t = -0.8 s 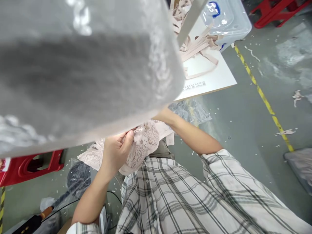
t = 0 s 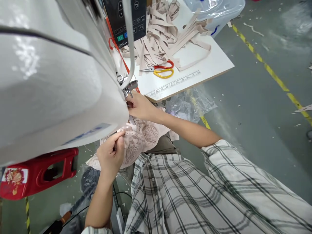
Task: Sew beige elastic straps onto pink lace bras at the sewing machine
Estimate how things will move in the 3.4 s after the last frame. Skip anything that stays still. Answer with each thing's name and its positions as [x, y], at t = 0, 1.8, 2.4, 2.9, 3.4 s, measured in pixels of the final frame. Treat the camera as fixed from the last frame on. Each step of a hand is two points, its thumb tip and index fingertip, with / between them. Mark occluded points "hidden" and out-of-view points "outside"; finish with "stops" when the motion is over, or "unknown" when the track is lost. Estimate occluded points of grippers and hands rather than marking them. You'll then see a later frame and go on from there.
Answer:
pink lace bra: [134, 140] [131, 141] [134, 137] [137, 136] [141, 134]
left hand: [120, 138]/[123, 132] [120, 135]/[122, 128] [120, 134]/[123, 128] [120, 132]/[123, 127] [124, 130]/[127, 125]
right hand: [122, 109]/[121, 107] [125, 108]/[120, 108] [124, 106]/[123, 105] [124, 105]/[123, 104] [127, 104]/[125, 103]

